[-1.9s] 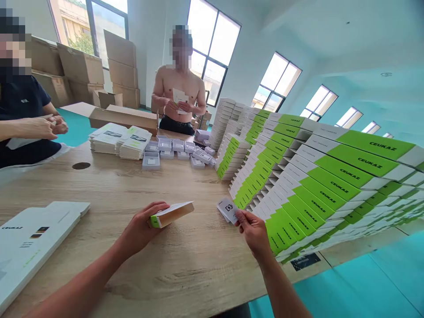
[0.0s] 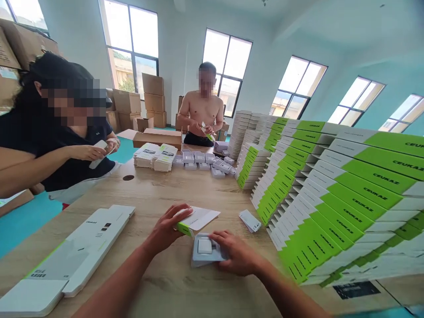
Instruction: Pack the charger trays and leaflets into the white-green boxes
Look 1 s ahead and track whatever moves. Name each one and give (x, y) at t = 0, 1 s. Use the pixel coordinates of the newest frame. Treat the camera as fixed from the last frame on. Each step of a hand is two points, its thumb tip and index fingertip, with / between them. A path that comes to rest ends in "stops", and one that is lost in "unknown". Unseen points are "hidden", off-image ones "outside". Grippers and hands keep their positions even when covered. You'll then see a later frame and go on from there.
white-green charger box: (197, 221) (219, 296)
plastic tray with white charger: (208, 250) (218, 263)
left hand: (187, 226)/(193, 212) (204, 283)/(195, 248)
right hand: (221, 266)/(207, 236) (236, 283)/(238, 257)

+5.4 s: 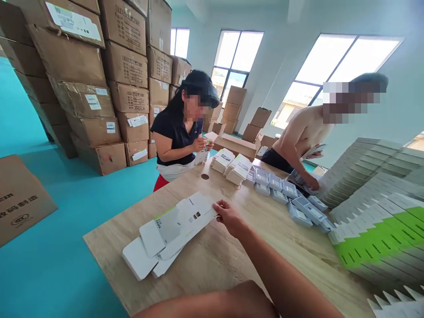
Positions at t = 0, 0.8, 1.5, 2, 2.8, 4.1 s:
white-green charger box: (178, 223) outside outside outside outside outside
left hand: outside (272, 316)/(321, 291) outside outside outside outside
right hand: (211, 202)/(218, 209) outside outside outside outside outside

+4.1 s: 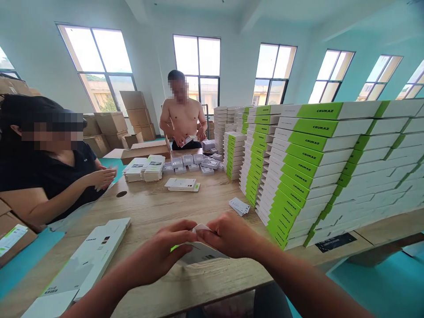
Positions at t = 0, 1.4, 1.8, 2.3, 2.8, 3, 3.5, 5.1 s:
white-green charger box: (197, 247) (191, 237) (193, 243) (190, 244) (191, 239) (190, 239) (181, 216) hidden
left hand: (189, 246)/(198, 251) (181, 247)/(199, 233) (183, 254)/(191, 243) (183, 255)/(188, 246) (179, 249)/(183, 238) (171, 239)/(168, 217) (183, 218)/(182, 209) unknown
right hand: (202, 234)/(215, 247) (201, 236)/(201, 243) (202, 232)/(202, 233) (200, 236)/(198, 240) (205, 243)/(200, 231) (205, 235)/(204, 218) (238, 208)/(235, 205) unknown

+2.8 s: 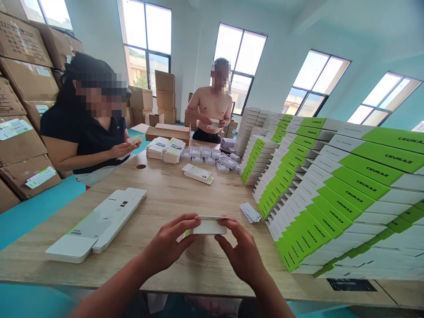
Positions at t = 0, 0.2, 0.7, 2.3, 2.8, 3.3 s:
white-green charger box: (207, 228) (208, 228) (196, 203) hidden (188, 193) (191, 202)
plastic tray with white charger: hidden hidden hidden hidden (220, 191) (201, 237)
left hand: (195, 234)/(201, 225) (191, 222)/(191, 201) (198, 206)/(198, 196) unknown
right hand: (219, 236)/(217, 224) (222, 229)/(223, 212) (250, 213)/(247, 209) unknown

